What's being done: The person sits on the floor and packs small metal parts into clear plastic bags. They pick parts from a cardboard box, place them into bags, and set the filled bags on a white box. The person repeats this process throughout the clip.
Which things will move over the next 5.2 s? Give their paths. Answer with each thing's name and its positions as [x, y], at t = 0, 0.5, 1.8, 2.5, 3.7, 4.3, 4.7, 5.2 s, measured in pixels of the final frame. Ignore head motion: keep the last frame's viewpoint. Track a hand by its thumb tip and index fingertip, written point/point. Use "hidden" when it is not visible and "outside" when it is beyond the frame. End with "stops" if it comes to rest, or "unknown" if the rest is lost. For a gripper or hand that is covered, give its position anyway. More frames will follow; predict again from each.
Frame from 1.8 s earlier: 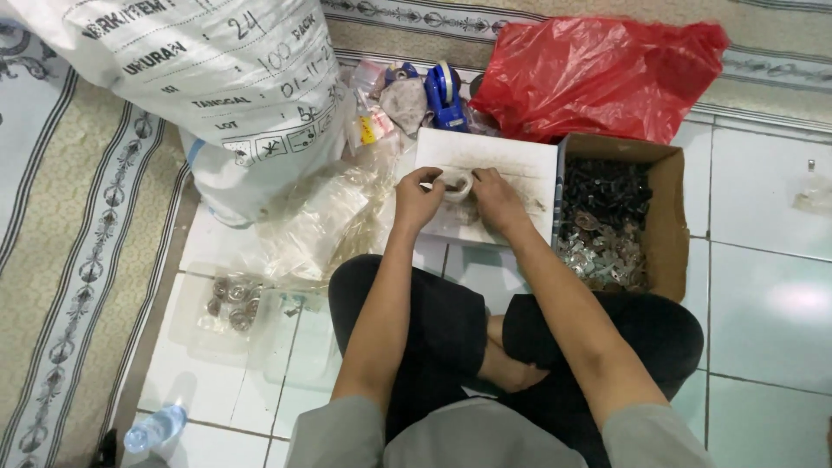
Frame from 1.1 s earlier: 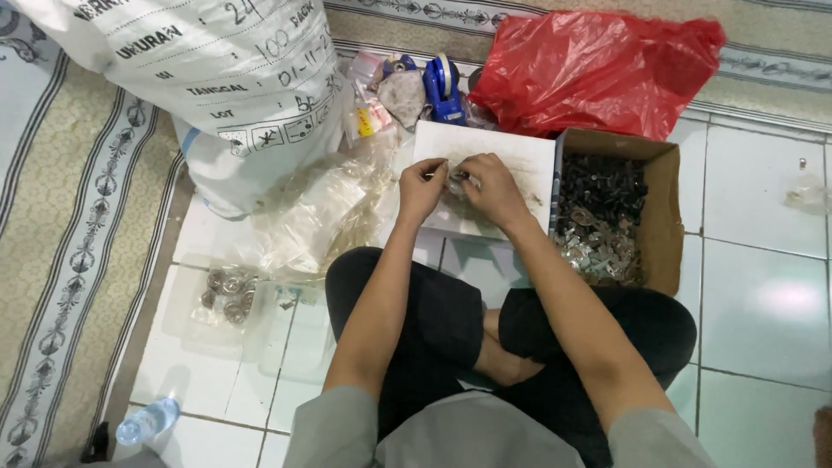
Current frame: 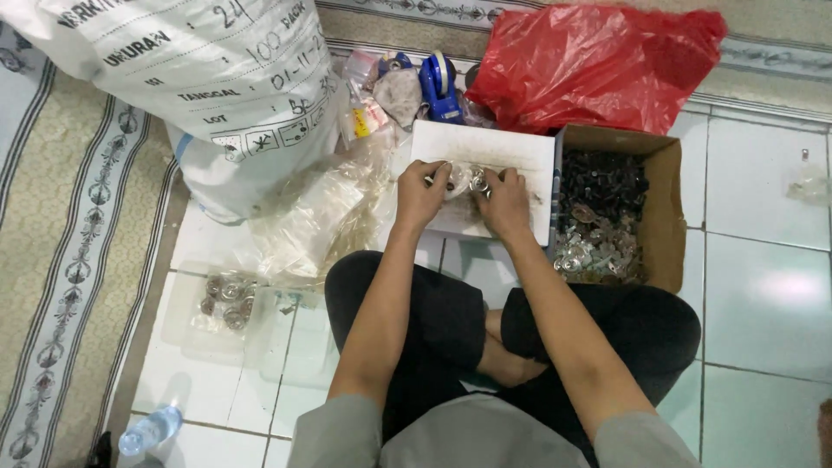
stack of silver metal rings: [480, 181] [489, 176] [464, 172] hidden hidden hidden hidden hidden
stack of silver metal rings: hidden hidden hidden hidden [472, 146] [453, 171] [459, 170] hidden
right hand: [474, 194]/[485, 171] [503, 183]/[501, 156] [456, 192]/[462, 150] [455, 171]/[456, 151] [484, 139]/[477, 126] [459, 176]/[449, 156] [461, 176]/[458, 143] [455, 183]/[469, 148]

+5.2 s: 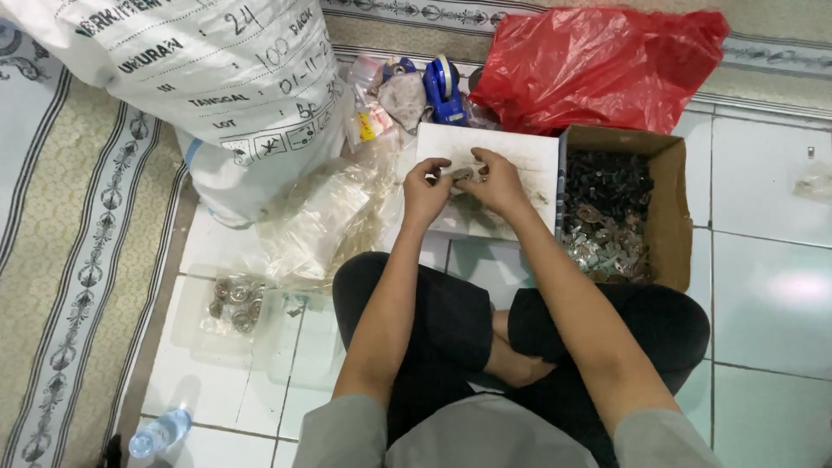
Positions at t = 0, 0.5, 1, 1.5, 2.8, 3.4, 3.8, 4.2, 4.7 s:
small clear plastic bag: [459, 177] [464, 178] [459, 182] [461, 182] [458, 188] [481, 180] [487, 195] [503, 210] [514, 144]
left hand: [450, 182]/[452, 165] [445, 177]/[450, 166] [444, 179]/[448, 166] [446, 183]/[450, 170] [447, 174]/[447, 171] [476, 181]/[467, 179] [472, 183]/[470, 179] [493, 196]/[499, 184] [495, 147]/[500, 134]
right hand: [461, 185]/[475, 151] [475, 177]/[479, 162] [497, 204]/[502, 193] [501, 204]/[503, 197] [455, 171]/[460, 168] [487, 176]/[488, 170] [497, 191]/[504, 178] [513, 206]/[508, 191] [532, 132]/[532, 122]

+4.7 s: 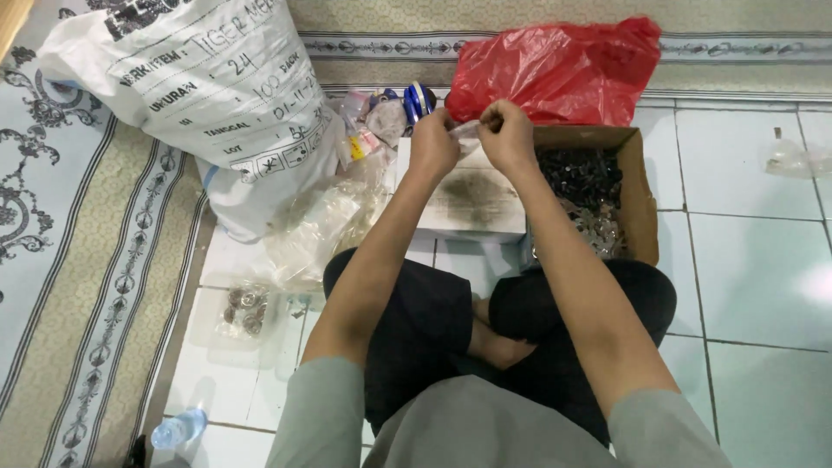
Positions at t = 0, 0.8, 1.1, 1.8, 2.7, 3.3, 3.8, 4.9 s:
small clear plastic bag: [467, 138] [456, 181] [459, 175] [453, 186] [451, 177] [450, 184] [447, 186] [438, 184]
left hand: [449, 141]/[453, 130] [461, 204]/[466, 187] [474, 202]/[475, 192] [455, 235]/[464, 220] [455, 230]/[456, 218] [447, 228]/[451, 228] [450, 239]/[458, 216] [446, 255]/[443, 242]
right hand: [482, 127]/[481, 119] [472, 222]/[464, 215] [475, 224]/[471, 221] [480, 222]/[469, 215] [477, 220]/[471, 213] [475, 220]/[474, 216] [477, 239]/[462, 211] [440, 204]/[438, 177]

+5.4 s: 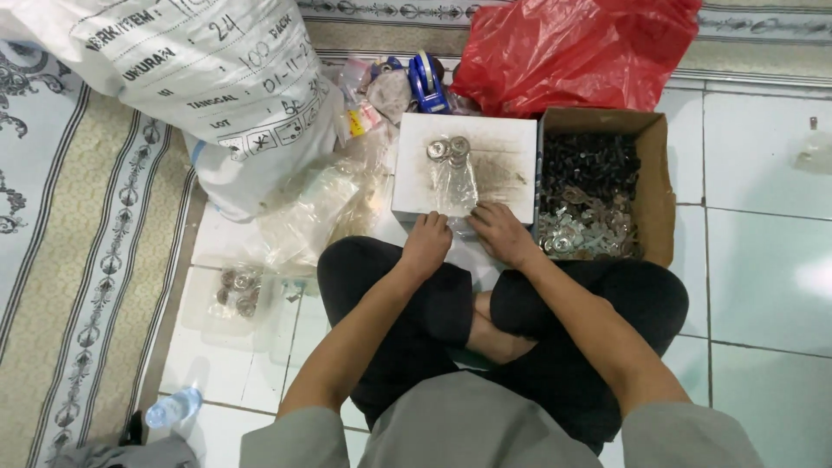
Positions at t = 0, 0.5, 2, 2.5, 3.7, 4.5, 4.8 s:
small clear plastic bag: [451, 172] [452, 170] [452, 160] stops
left hand: [438, 241]/[442, 236] [455, 229]/[455, 214] [442, 170]/[440, 177] [471, 198]/[462, 165] [475, 194]/[467, 164] [476, 200]/[468, 169] [476, 200]/[469, 168]
right hand: [474, 232]/[467, 220] [472, 211]/[469, 212] [466, 166]/[474, 173] [466, 164]/[476, 167] [445, 110]/[451, 113] [440, 109]/[445, 110] [439, 109]/[449, 104]

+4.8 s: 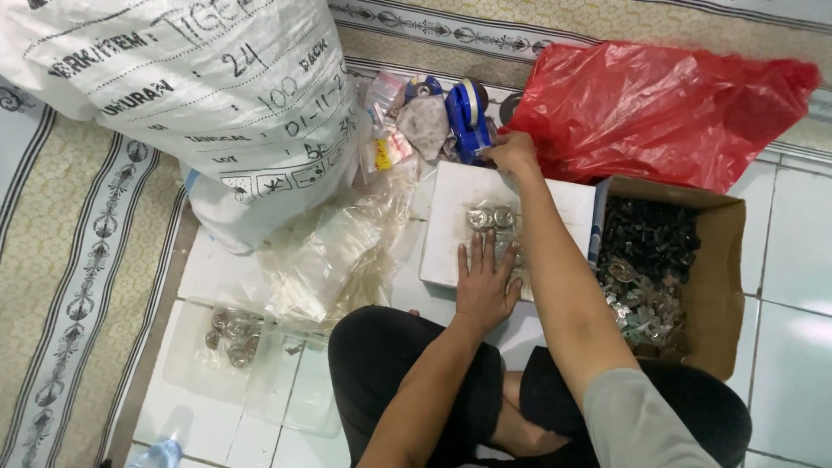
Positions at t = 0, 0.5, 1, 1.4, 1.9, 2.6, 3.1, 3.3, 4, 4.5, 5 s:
small clear plastic bag: [491, 225] [493, 223] [493, 224] [491, 225] [491, 223] [493, 223] [492, 218] [510, 243] [526, 249] stops
strip of clear tape: hidden [492, 156] [506, 156] [499, 221] [496, 227] hidden hidden hidden hidden hidden hidden
left hand: [519, 279]/[517, 243] [521, 280]/[517, 243] [522, 278]/[517, 243] [524, 278]/[518, 245] [523, 279]/[512, 246] [521, 282]/[514, 250] [503, 250]/[502, 236] [490, 227]/[494, 215] [519, 252]/[521, 240] [523, 250]/[520, 239] [520, 259]/[501, 221]
right hand: [481, 152]/[492, 145] [483, 163]/[489, 151] [514, 156]/[516, 148] [505, 224]/[505, 213] [498, 235]/[507, 223] [491, 228]/[545, 219] [549, 265]/[553, 256] [544, 255]/[548, 244] [561, 240]/[563, 236] [555, 236]/[558, 228] [514, 261]/[527, 248]

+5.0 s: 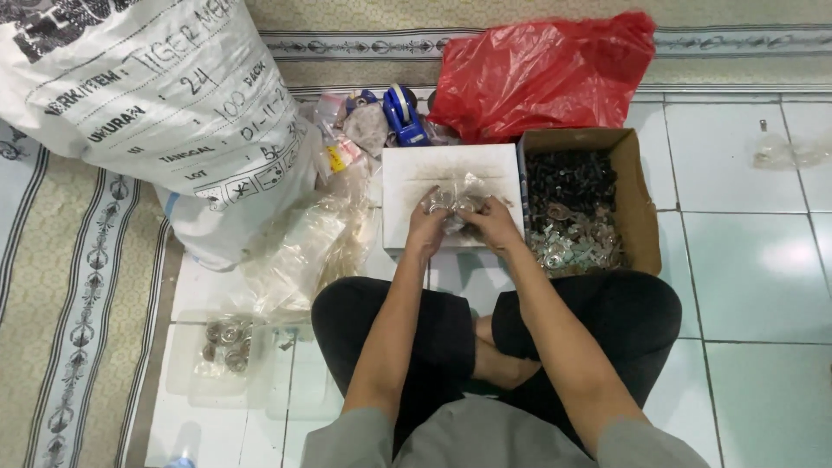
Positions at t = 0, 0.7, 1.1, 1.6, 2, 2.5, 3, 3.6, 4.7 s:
left hand: [457, 210]/[438, 187] [452, 200]/[430, 182] [458, 225]/[452, 196] [454, 224]/[449, 200] [439, 221]/[443, 198] [446, 210]/[444, 202] [455, 198]/[448, 177] [466, 214]/[442, 181] [458, 202]/[452, 189]
right hand: [450, 210]/[461, 200] [494, 191]/[498, 193] [462, 217]/[462, 200] [456, 226]/[449, 204] [457, 210]/[449, 197] [468, 202]/[462, 183] [477, 183]/[488, 170] [456, 199]/[456, 182] [479, 191]/[481, 187]

